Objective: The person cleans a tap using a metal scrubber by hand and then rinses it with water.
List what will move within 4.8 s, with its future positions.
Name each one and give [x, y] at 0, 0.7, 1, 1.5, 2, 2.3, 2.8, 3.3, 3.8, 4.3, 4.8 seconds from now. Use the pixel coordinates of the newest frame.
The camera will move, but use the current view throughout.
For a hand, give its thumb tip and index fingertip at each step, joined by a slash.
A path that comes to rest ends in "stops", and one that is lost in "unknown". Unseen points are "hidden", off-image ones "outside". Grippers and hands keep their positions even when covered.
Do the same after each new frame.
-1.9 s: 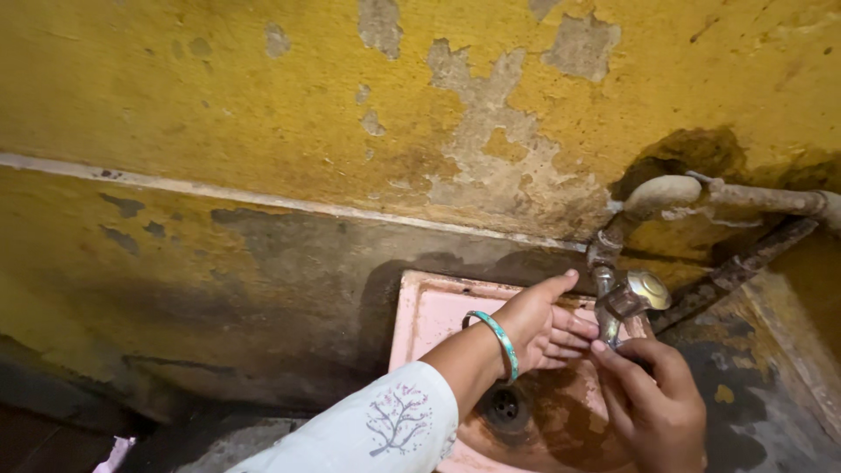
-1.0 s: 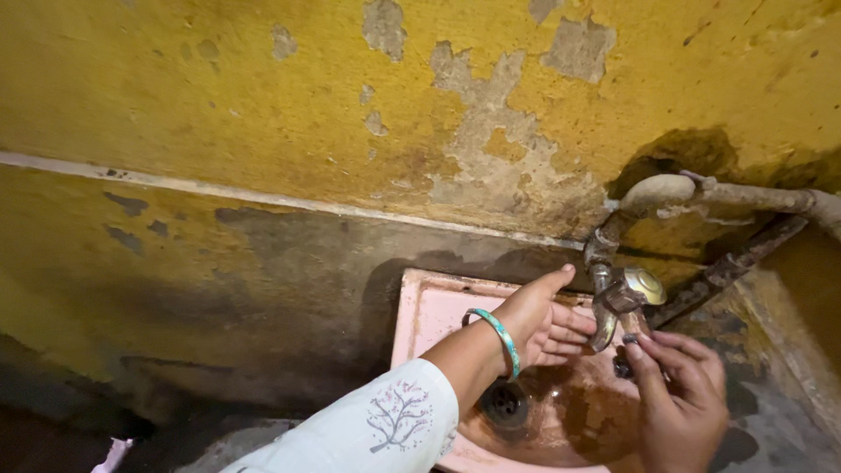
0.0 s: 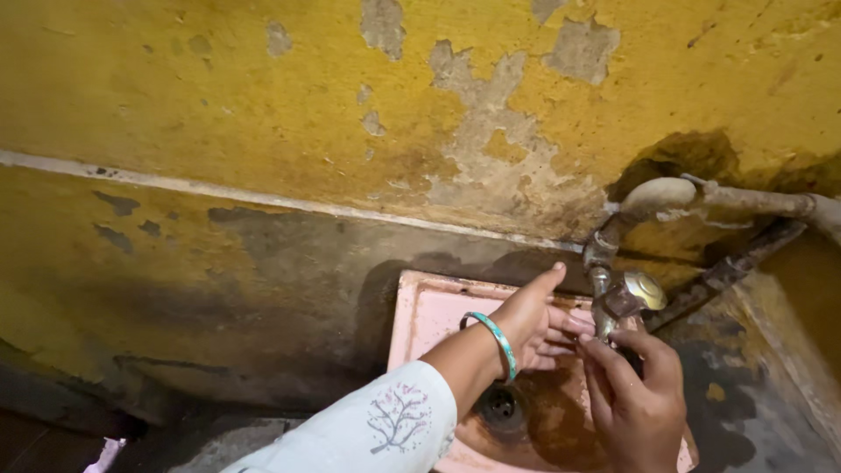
steel wool scrubber: [610, 344] [602, 337] [608, 340] [635, 367] [610, 357] [594, 351] [621, 365] [612, 359] stops
left hand: [558, 265]/[595, 334] [554, 267]/[587, 338] [555, 268]/[590, 338] [555, 272]/[586, 339] [556, 273]/[588, 343] [552, 271]/[586, 341] [568, 302]/[586, 344] [595, 334]/[590, 340] [593, 341]/[591, 337] [594, 341]/[592, 339] [597, 335]/[594, 340]
right hand: [586, 356]/[592, 341] [588, 347]/[599, 341] [604, 348]/[616, 339] [647, 347]/[656, 339] [595, 346]/[606, 334] [582, 362]/[587, 352] [629, 342]/[638, 336] [632, 358]/[621, 340] [625, 357]/[622, 344] [623, 349]/[626, 339] [619, 354]/[620, 343]

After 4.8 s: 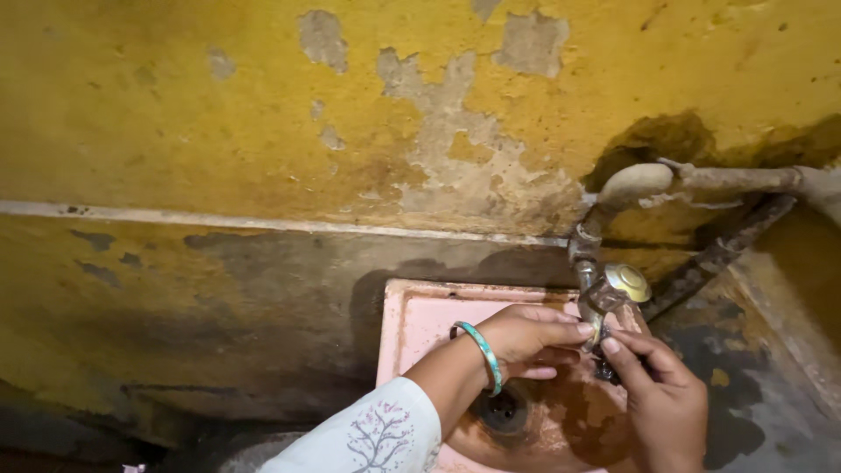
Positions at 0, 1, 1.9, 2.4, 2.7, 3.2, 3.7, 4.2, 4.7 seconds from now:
left hand: [589, 329]/[589, 333] [586, 326]/[576, 323] [592, 324]/[583, 322] [585, 324]/[584, 329] [589, 328]/[580, 326] [588, 323]/[573, 319] [589, 328]/[575, 323] [588, 327]/[579, 328] [587, 325]/[581, 329]
right hand: [614, 346]/[615, 334] [616, 342]/[606, 333] [611, 334]/[606, 322] [606, 348]/[599, 337] [608, 335]/[600, 327] [604, 347]/[597, 337] [604, 349]/[597, 339] [603, 338]/[596, 328] [608, 335]/[601, 327]

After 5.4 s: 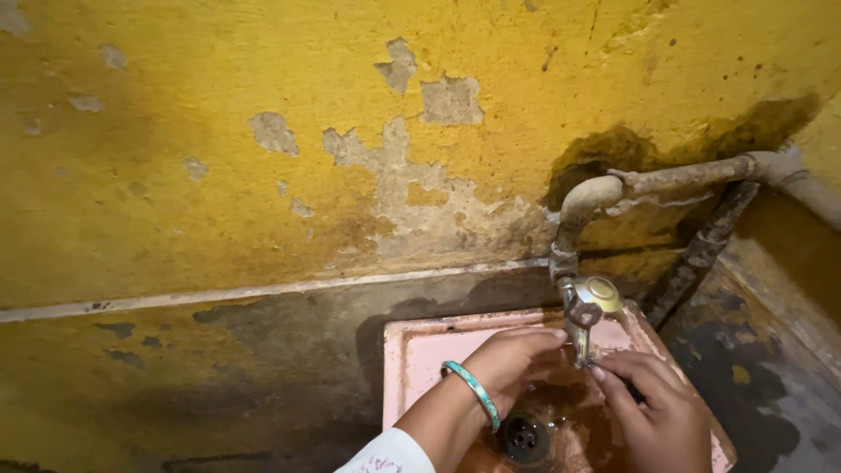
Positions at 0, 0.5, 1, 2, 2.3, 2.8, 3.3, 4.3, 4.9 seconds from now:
steel wool scrubber: [623, 382] [624, 378] hidden hidden [596, 399] [654, 384] [645, 360] [573, 364] [574, 347]
left hand: [562, 334]/[576, 340] [516, 295]/[559, 322] [541, 302]/[585, 331] [575, 340]/[591, 342] [561, 341]/[564, 353] [559, 340]/[566, 347] [580, 345]/[599, 353] [569, 348]/[583, 341] [552, 327]/[542, 332]
right hand: [608, 369]/[608, 357] [633, 363]/[626, 350] [581, 309]/[597, 277] [589, 259]/[620, 296] [601, 360]/[581, 365] [659, 348]/[636, 351] [645, 319]/[633, 319] [545, 375]/[550, 343] [597, 364]/[620, 329]

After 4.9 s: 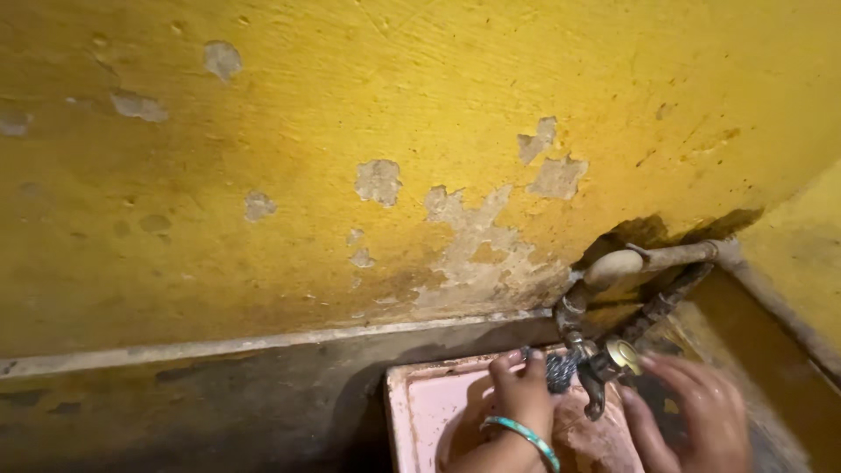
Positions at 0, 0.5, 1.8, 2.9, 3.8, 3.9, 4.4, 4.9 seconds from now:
steel wool scrubber: [556, 371] hidden [574, 359] [572, 361] [586, 379] [585, 381] [581, 364] [588, 366]
round metal tap knob: [622, 357] [598, 324] [612, 352] [607, 350] stops
left hand: [539, 354]/[522, 356] [551, 343]/[543, 334] [580, 348]/[567, 363] [584, 350]/[563, 356] [586, 364]/[575, 357] [587, 374]/[587, 363] [579, 349]/[563, 339] [582, 351]/[575, 353]
right hand: [624, 398]/[644, 368] [583, 342]/[585, 306] [620, 322]/[605, 324] [618, 320]/[604, 328] [613, 313]/[604, 329] [610, 311]/[600, 329] [615, 313]/[596, 319] [617, 316]/[606, 327]

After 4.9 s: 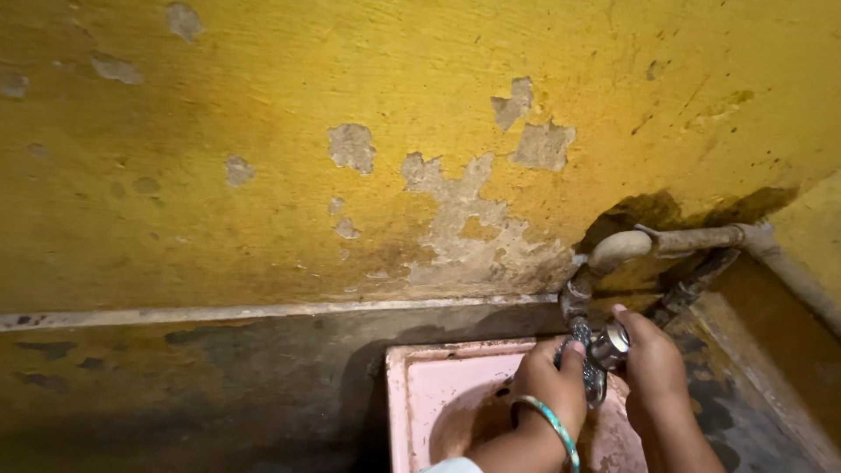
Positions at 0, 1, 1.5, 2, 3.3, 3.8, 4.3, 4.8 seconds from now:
steel wool scrubber: [585, 360] [581, 347] [562, 367] [584, 370] [578, 351] [584, 366] stops
left hand: [578, 344]/[574, 346] [577, 333]/[577, 340] [558, 356]/[551, 352] [585, 359]/[574, 357] [572, 335]/[573, 340] [578, 352]/[576, 355] [586, 336]/[572, 342] [585, 336]/[569, 344]

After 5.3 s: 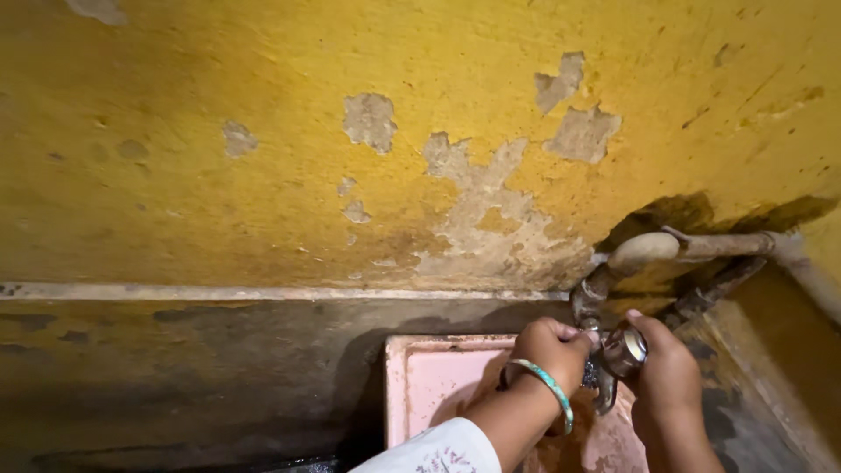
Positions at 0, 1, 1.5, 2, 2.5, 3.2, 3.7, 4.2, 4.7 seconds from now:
round metal tap knob: [629, 348] [632, 348] [626, 346] [618, 340] [613, 339] [607, 341] [617, 349] [621, 346] [622, 344]
right hand: [639, 317]/[626, 325] [643, 319]/[631, 325] [637, 314]/[622, 328] [636, 314]/[615, 324] [631, 314]/[608, 316] [625, 321]/[608, 316] [636, 320]/[613, 330] [637, 317]/[620, 325] [636, 314]/[619, 321]

